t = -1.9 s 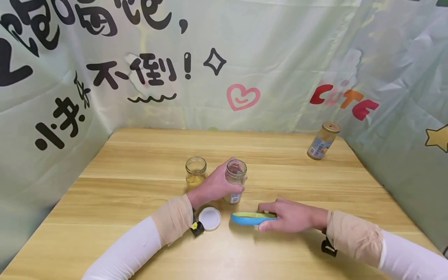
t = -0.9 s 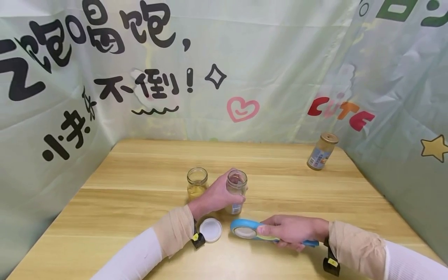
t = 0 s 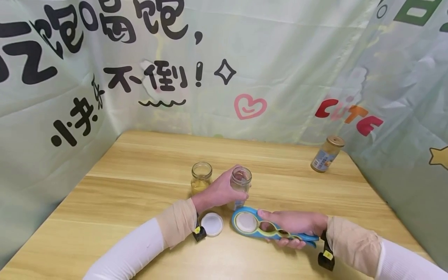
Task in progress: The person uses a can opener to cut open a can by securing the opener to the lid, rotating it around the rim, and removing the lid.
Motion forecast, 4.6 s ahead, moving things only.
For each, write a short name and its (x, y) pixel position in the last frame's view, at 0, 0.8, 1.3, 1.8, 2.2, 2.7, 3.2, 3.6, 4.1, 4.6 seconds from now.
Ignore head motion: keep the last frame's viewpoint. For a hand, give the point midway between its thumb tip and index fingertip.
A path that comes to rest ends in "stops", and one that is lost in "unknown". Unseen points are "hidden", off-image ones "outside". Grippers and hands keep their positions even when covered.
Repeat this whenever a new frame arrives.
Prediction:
blue and green jar opener: (273, 230) (273, 233) (278, 233) (286, 229) (293, 231) (302, 226) (313, 216) (321, 214) (331, 210) (334, 211)
left hand: (252, 189) (252, 189) (253, 187) (252, 182) (253, 179) (262, 154) (311, 161) (326, 177) (321, 173) (317, 169)
right hand: (269, 228) (269, 231) (274, 232) (283, 228) (290, 230) (299, 226) (307, 209) (317, 204) (330, 203) (332, 203)

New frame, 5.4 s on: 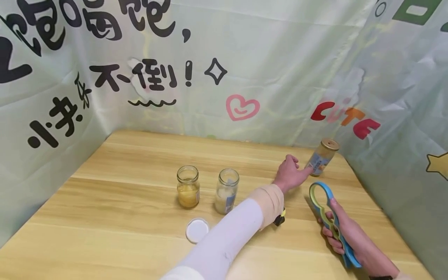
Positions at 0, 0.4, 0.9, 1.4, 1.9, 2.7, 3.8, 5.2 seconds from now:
blue and green jar opener: (334, 222) (338, 222) (341, 222) stops
glass jar with blue label: (321, 159) (321, 159) (324, 156) (325, 156) (325, 155) (325, 154) (324, 158) (314, 165)
gold lid with white underside: (330, 145) (330, 145) (333, 142) (333, 142) (333, 142) (333, 141) (332, 145) (320, 152)
left hand: (311, 165) (319, 164) (323, 163) (326, 165) (327, 161) (331, 154) (333, 156) (327, 161)
right hand: (331, 213) (334, 215) (339, 215) stops

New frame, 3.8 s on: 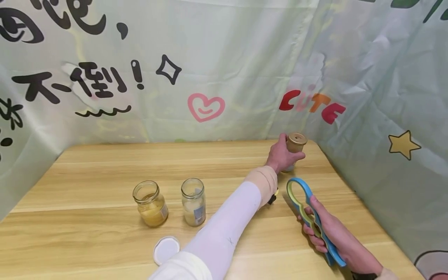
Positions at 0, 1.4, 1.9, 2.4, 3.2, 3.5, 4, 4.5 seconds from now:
blue and green jar opener: (314, 219) (313, 220) (312, 220) (311, 221) (309, 221) (309, 222) (304, 222) (297, 220)
glass jar with blue label: (293, 152) (282, 160) (278, 167) (272, 174) (266, 187) (263, 191) (254, 199) (248, 204)
gold lid with white underside: (298, 138) (286, 147) (283, 152) (278, 159) (273, 171) (269, 175) (260, 183) (254, 189)
left hand: (302, 147) (296, 154) (293, 161) (289, 169) (285, 181) (281, 186) (272, 193) (267, 199)
right hand: (311, 210) (310, 212) (308, 212) (306, 213) (306, 213) (305, 213) (302, 214) (295, 214)

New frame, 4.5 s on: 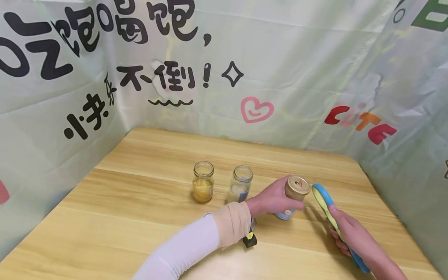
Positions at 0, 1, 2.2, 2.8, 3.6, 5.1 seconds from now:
blue and green jar opener: (336, 224) (324, 199) (316, 200) (314, 201) stops
glass jar with blue label: (291, 198) (286, 201) (284, 202) stops
gold lid with white underside: (298, 185) (293, 187) (293, 186) (293, 187) (292, 185) (289, 185)
right hand: (335, 217) (319, 193) (312, 198) (310, 201) (309, 205) (306, 203)

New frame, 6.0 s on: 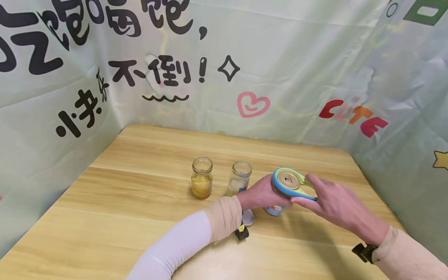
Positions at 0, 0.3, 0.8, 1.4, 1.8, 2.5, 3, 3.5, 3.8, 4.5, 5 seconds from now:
blue and green jar opener: (311, 192) (311, 190) (313, 187) (313, 186) (314, 185) (317, 181) (320, 183) (325, 194) (328, 204) (329, 225) (323, 241)
gold lid with white underside: (288, 180) (288, 181) (288, 180) (288, 180) (288, 180) (292, 176) (295, 179) (298, 188) (300, 197) (301, 216) (295, 233)
right hand: (307, 197) (307, 196) (305, 192) (305, 190) (305, 189) (308, 185) (312, 187) (317, 198) (319, 207) (320, 227) (313, 247)

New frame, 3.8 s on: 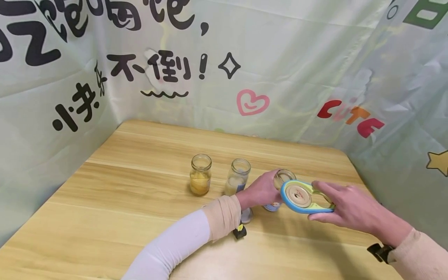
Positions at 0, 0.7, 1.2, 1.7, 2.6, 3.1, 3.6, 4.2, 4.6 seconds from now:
blue and green jar opener: (326, 203) (326, 223) (319, 239) (309, 243) (310, 236) (309, 235) (310, 237) (310, 239) (312, 241)
gold lid with white underside: (298, 195) (298, 215) (293, 231) (284, 235) (282, 225) (277, 222) stops
right hand: (317, 206) (317, 226) (309, 244) (303, 248) (305, 235) (303, 233) (304, 234) (304, 237) (309, 240)

